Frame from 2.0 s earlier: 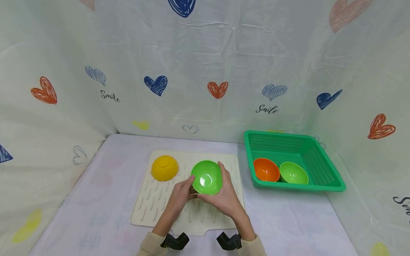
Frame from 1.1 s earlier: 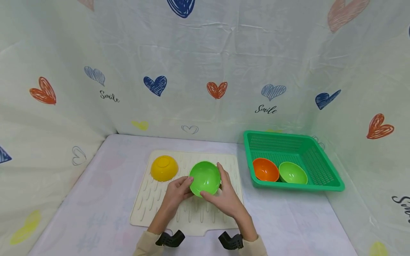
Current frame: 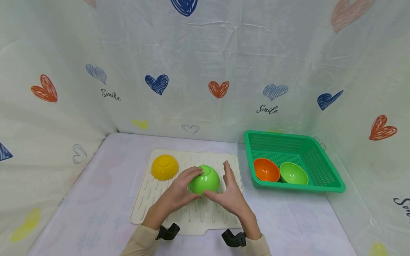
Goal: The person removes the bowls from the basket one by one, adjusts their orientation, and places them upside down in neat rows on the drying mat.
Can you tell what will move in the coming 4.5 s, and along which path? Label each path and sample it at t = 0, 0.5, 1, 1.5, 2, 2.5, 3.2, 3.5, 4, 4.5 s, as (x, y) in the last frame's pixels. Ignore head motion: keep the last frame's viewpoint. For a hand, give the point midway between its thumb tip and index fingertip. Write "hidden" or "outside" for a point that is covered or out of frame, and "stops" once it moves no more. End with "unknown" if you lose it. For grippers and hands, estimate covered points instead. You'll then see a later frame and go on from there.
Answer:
green plastic bowl: (204, 181) (208, 182) (209, 181) (208, 180) (203, 179) (199, 173) (196, 169) stops
left hand: (200, 188) (203, 191) (202, 187) (196, 182) (191, 179) (189, 174) (186, 170) stops
right hand: (214, 176) (209, 182) (210, 182) (210, 182) (208, 180) (203, 175) (200, 171) stops

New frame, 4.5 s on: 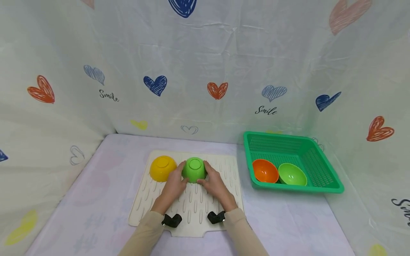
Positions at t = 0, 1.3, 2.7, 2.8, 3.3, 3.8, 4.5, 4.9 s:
left hand: (184, 171) (141, 172) (139, 181) stops
right hand: (198, 171) (199, 171) (225, 147) (230, 143) (252, 132) (260, 140) (263, 157) (264, 162)

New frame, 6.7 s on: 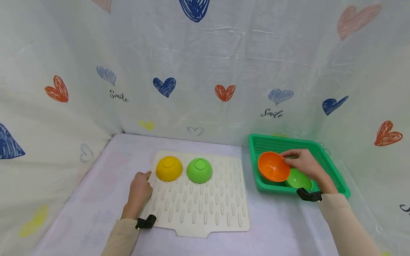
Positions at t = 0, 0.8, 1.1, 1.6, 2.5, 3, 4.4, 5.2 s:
orange plastic bowl: (274, 167) (253, 178) (235, 183) (215, 182) (220, 178) (220, 179) (214, 181) (215, 180)
left hand: (144, 180) (145, 179) (144, 179) (144, 179) (144, 181) (144, 182) (136, 155) (197, 160)
right hand: (282, 160) (262, 169) (243, 174) (224, 171) (227, 170) (228, 171) (223, 171) (223, 170)

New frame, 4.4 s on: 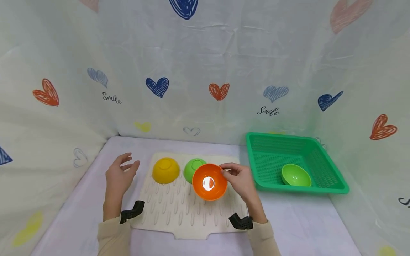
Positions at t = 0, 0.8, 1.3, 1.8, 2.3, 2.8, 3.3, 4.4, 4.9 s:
orange plastic bowl: (209, 182) (211, 180) (213, 177) (212, 178) (210, 177) (209, 176) (209, 177) (204, 175) (204, 173)
left hand: (131, 158) (193, 161) (201, 175) stops
right hand: (219, 171) (220, 170) (223, 168) (222, 167) (221, 168) (220, 167) (219, 167) (216, 166) (218, 163)

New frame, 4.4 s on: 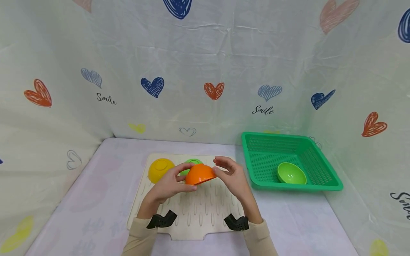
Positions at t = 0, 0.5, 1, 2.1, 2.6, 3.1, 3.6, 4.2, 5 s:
orange plastic bowl: (201, 175) (201, 172) (205, 172) (209, 172) (217, 167) (218, 169) (220, 169) (224, 172) (223, 172)
left hand: (195, 178) (196, 178) (201, 180) (198, 175) (197, 171) (203, 172) (211, 171) (216, 173) (216, 174)
right hand: (212, 165) (214, 162) (210, 167) (208, 169) (216, 165) (217, 168) (219, 167) (224, 169) (223, 169)

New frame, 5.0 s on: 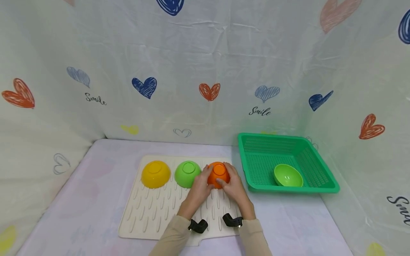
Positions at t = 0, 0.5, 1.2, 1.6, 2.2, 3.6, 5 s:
left hand: (212, 177) (212, 177) (211, 177) (212, 176) (197, 165) (131, 179) (131, 180)
right hand: (219, 172) (220, 173) (221, 174) (222, 173) (221, 173) (220, 173) (255, 133)

